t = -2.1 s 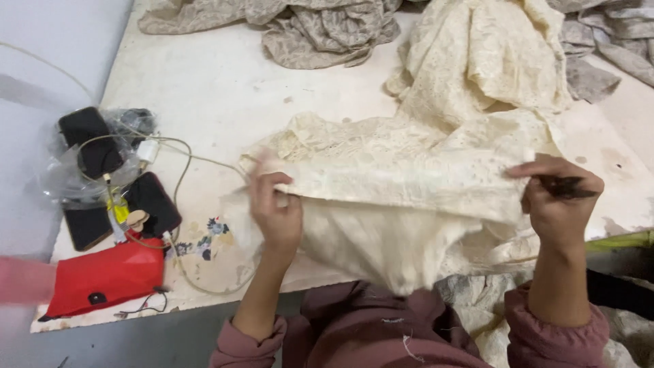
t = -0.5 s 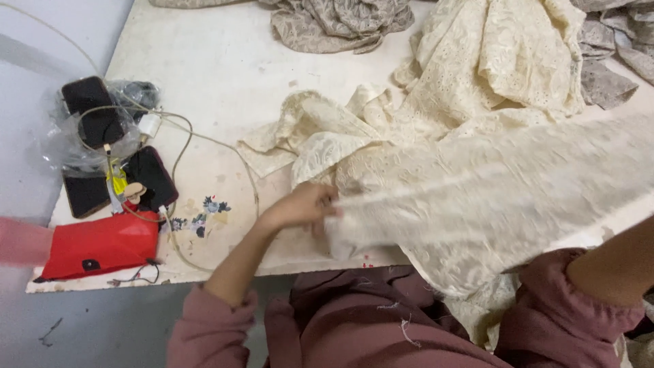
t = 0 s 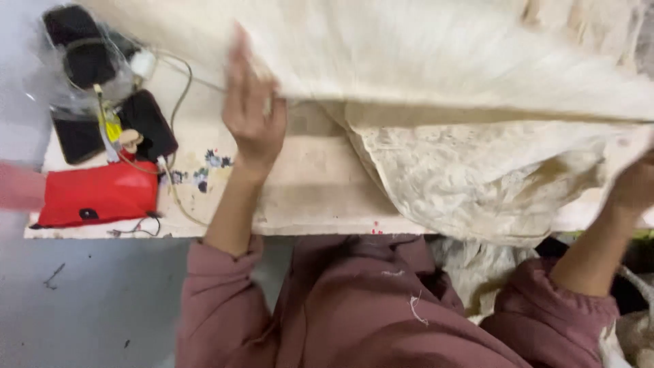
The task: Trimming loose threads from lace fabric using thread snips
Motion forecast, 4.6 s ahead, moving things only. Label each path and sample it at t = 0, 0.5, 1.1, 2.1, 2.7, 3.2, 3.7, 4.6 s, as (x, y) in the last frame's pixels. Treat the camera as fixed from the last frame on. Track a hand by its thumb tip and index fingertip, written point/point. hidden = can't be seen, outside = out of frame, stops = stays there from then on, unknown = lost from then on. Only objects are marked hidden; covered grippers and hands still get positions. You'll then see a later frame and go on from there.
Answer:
cream lace garment: (439, 102) (405, 137) (403, 125) (434, 132) (454, 144) (461, 139) (457, 143) (470, 140)
black thread snips: hidden (568, 234) (540, 139) (489, 240) (581, 251) (478, 255) (630, 242) (563, 213)
left hand: (269, 83)/(273, 92) (305, 189)/(310, 195) (299, 172)/(306, 171) (398, 206)/(391, 214) (358, 198)/(361, 219) (433, 241)/(430, 227) (357, 175)/(354, 187) (352, 181)/(330, 165)
right hand: (624, 133)/(630, 122) (558, 198)/(547, 199) (535, 121)/(531, 107) (450, 228)/(464, 220) (557, 221)/(550, 217) (462, 237)/(490, 220) (629, 203)/(611, 204) (526, 215)/(516, 220)

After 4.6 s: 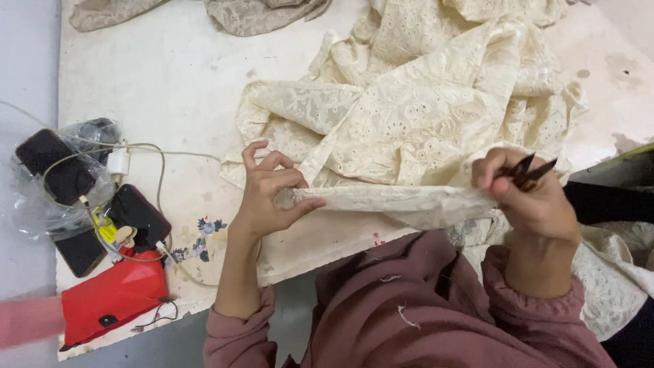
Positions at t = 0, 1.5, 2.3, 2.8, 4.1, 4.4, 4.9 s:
black thread snips: (529, 172) (545, 199) (526, 208) (500, 225) (461, 200) stops
left hand: (327, 206)/(302, 198) (434, 191)/(420, 218) (427, 194)/(422, 209) (444, 205)/(420, 198) (420, 200)/(401, 203) (417, 199)/(409, 205) (423, 200)/(403, 210)
right hand: (496, 185)/(490, 192) (525, 228)/(514, 191) (510, 198)/(533, 191) (478, 203)/(479, 193) (464, 202)/(468, 197) (509, 239)/(484, 216) (456, 206)/(469, 193)

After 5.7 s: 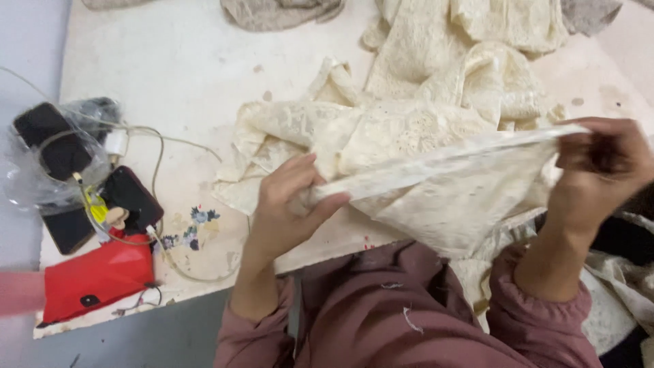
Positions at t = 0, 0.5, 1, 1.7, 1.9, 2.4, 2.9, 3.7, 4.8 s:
cream lace garment: (419, 158) (433, 146) (419, 148) (381, 137) (356, 136) (357, 140) (377, 133) (384, 121) (425, 109)
black thread snips: (603, 153) (571, 115) (460, 89) (460, 53) (405, 115) (373, 103) (383, 97) (476, 44) (426, 111)
left hand: (349, 195)/(333, 192) (366, 189)/(354, 197) (358, 167)/(340, 161) (299, 151)/(297, 153) (305, 156)/(303, 148) (302, 155)/(302, 146) (289, 144)/(289, 151) (262, 150)/(273, 140) (313, 154)/(322, 174)
right hand: (573, 125)/(573, 128) (567, 98)/(587, 49) (432, 94)/(421, 80) (457, 47)/(437, 33) (380, 94)/(380, 81) (347, 116)/(343, 106) (360, 112)/(359, 101) (450, 28)/(454, 34) (397, 122)/(401, 132)

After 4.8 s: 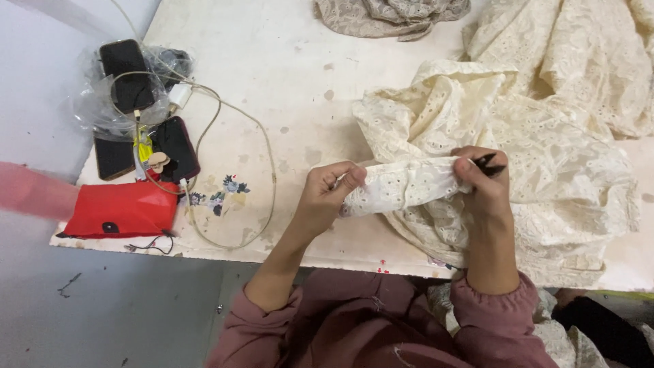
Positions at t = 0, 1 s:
cream lace garment: (490, 164) (509, 177)
black thread snips: (487, 165) (509, 211)
left hand: (367, 172)/(368, 193) (441, 219)/(419, 199)
right hand: (455, 166)/(455, 177) (482, 207)/(480, 185)

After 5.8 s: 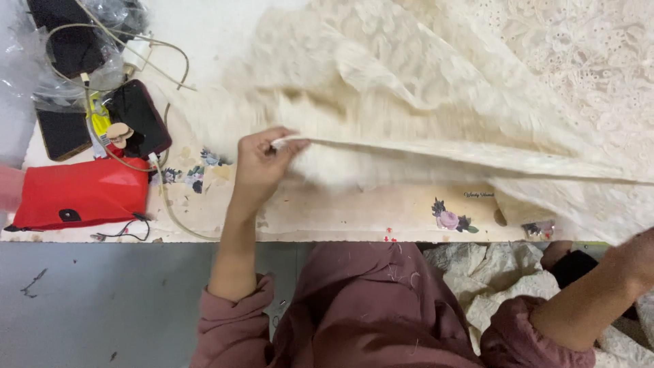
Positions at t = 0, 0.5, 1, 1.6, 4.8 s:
cream lace garment: (439, 112) (408, 134) (415, 133) (395, 157) hidden
left hand: (300, 143)/(303, 140) (331, 195)/(315, 183) (291, 204)/(289, 211) (308, 125)/(276, 110) (310, 207)/(300, 187)

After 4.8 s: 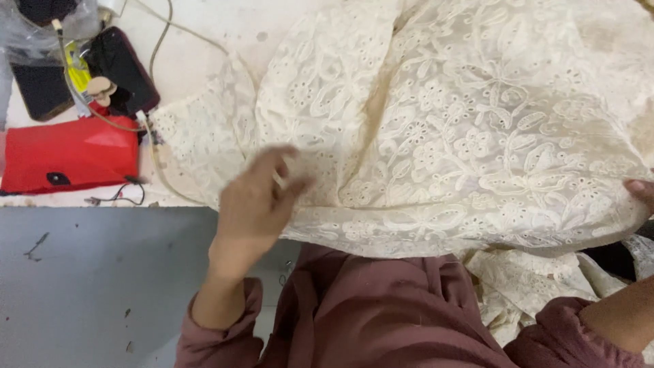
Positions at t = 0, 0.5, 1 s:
cream lace garment: hidden (409, 130) (423, 134)
left hand: (308, 179)/(298, 157) (220, 95)/(223, 81) (264, 172)/(229, 139)

